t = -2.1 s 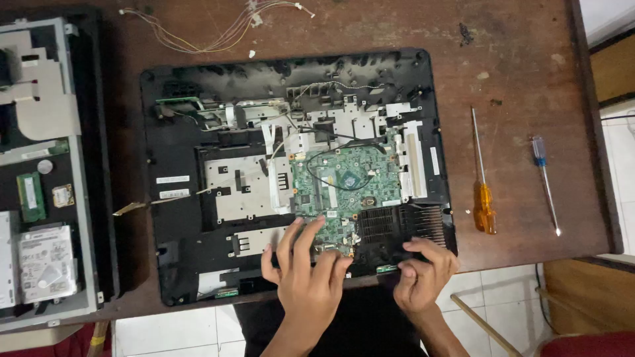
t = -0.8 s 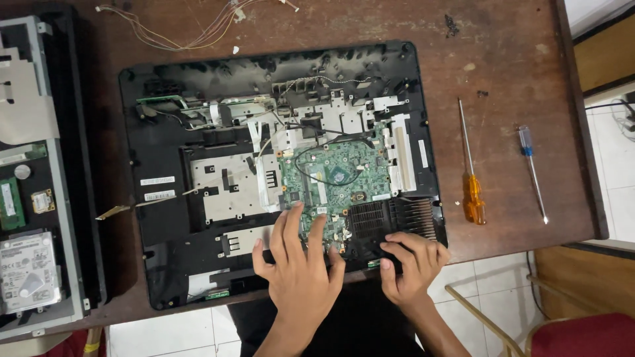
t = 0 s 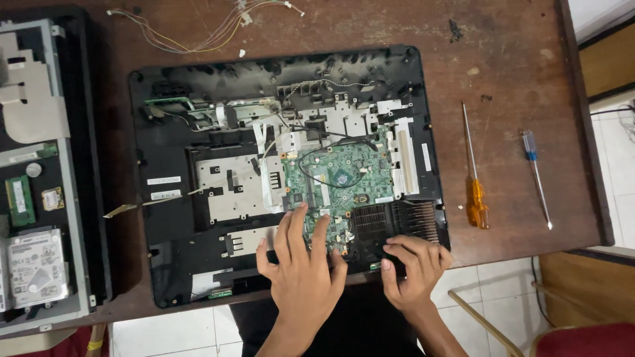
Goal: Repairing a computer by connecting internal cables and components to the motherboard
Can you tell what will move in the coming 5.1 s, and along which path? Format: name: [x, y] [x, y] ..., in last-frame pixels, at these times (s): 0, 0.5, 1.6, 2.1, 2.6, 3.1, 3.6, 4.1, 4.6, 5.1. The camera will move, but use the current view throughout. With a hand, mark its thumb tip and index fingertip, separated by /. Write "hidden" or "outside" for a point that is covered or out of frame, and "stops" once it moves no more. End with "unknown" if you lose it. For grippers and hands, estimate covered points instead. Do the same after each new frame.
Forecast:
left hand: [332, 249]/[324, 220] [332, 250]/[327, 223] [260, 286]/[248, 285] [292, 262]/[303, 246] [297, 245]/[318, 240] [299, 247]/[316, 240] [307, 251]/[316, 230] [308, 244]/[323, 229] [311, 244]/[325, 227] [299, 256]/[300, 250]
right hand: [388, 258]/[386, 248] [388, 258]/[386, 248] [395, 272]/[387, 250] [392, 275]/[388, 254] [380, 276]/[385, 254] [344, 308]/[346, 274] [355, 288]/[351, 266] [340, 232]/[342, 218] [341, 232]/[346, 221] [366, 232]/[361, 217]

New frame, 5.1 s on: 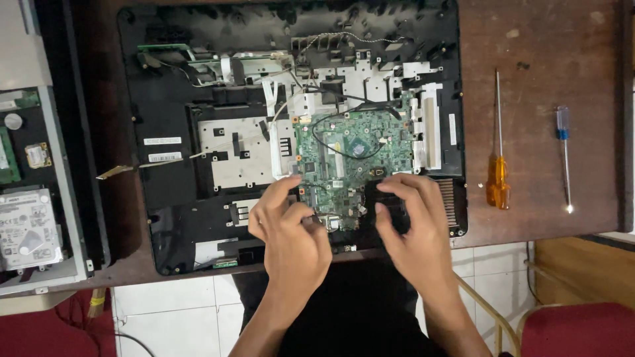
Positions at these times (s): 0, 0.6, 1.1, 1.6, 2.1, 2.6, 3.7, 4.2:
left hand: [308, 225]/[311, 220] [310, 226]/[316, 210] [314, 222]/[318, 202] [320, 223]/[317, 200] [318, 222]/[317, 197] [318, 219]/[320, 196] [322, 218]/[323, 187] [322, 219]/[325, 188]
right hand: [382, 204]/[379, 187] [385, 219]/[373, 212] [386, 218]/[363, 202] [367, 218]/[369, 212] [367, 213]/[368, 211] [367, 213]/[368, 210] [373, 148]/[391, 147] [395, 162]/[380, 142]

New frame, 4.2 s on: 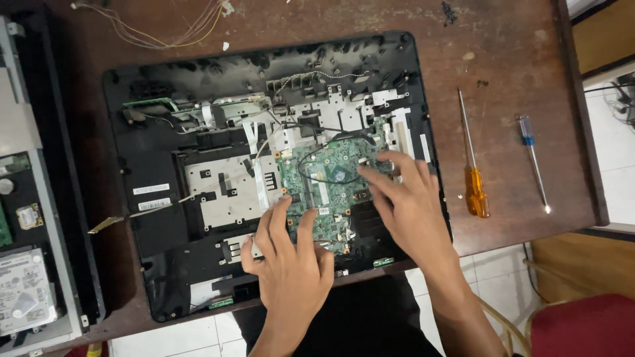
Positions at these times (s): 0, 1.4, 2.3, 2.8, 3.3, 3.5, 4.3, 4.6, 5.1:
black and grey display cable with gold connector: [304, 127] [370, 151] [361, 123] [368, 118] [361, 122] [352, 113] [346, 115] [347, 116] [341, 103]
right hand: [376, 186]/[359, 169] [383, 141]/[371, 139] [373, 130]/[373, 126] [370, 128]/[371, 126] [382, 123]/[377, 130] [388, 124]/[379, 129] [383, 128]/[376, 131] [381, 134]/[373, 133] [380, 137]/[381, 141]

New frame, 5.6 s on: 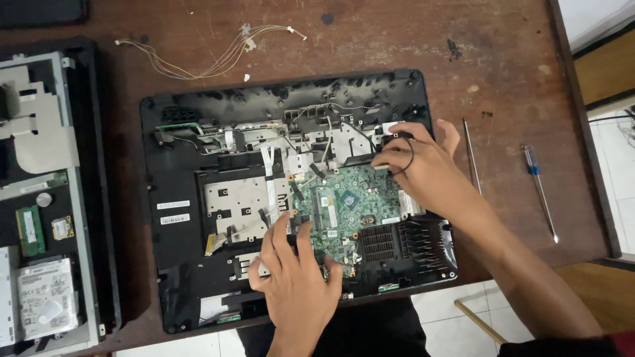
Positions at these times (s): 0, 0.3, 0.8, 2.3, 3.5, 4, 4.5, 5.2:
black and grey display cable with gold connector: [349, 126] [348, 123] [348, 122] [346, 125] [356, 134] stops
left hand: [325, 262]/[307, 232] [326, 263]/[307, 232] [325, 261]/[307, 231] [327, 261]/[308, 230] [362, 188]/[368, 161] [367, 187]/[367, 177] [368, 185]/[373, 178] [369, 186]/[372, 177]
right hand: [397, 171]/[379, 169] [403, 167]/[379, 169] [385, 171]/[379, 166] [394, 157]/[385, 145] [388, 167]/[387, 157] [390, 175]/[393, 168] stops

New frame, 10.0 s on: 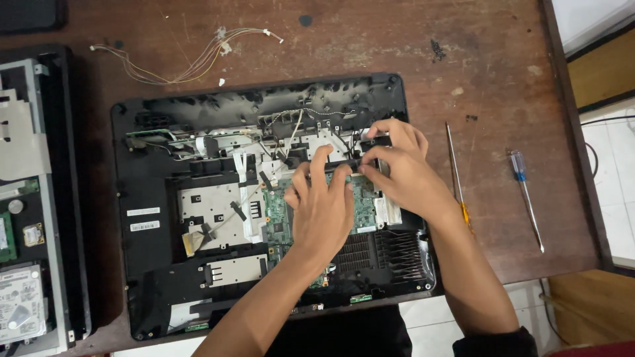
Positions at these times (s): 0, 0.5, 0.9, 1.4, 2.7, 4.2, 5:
left hand: [346, 186]/[347, 176] [345, 188]/[349, 177] [345, 187]/[348, 176] [344, 188]/[345, 176] [345, 188]/[346, 178] [355, 178]/[356, 182] [368, 183]/[370, 174]
right hand: [364, 169]/[368, 169] [363, 170]/[370, 170] [366, 180]/[372, 168] [360, 170]/[366, 166] [365, 173]/[369, 170] [403, 157]/[404, 153] [408, 155]/[412, 152]

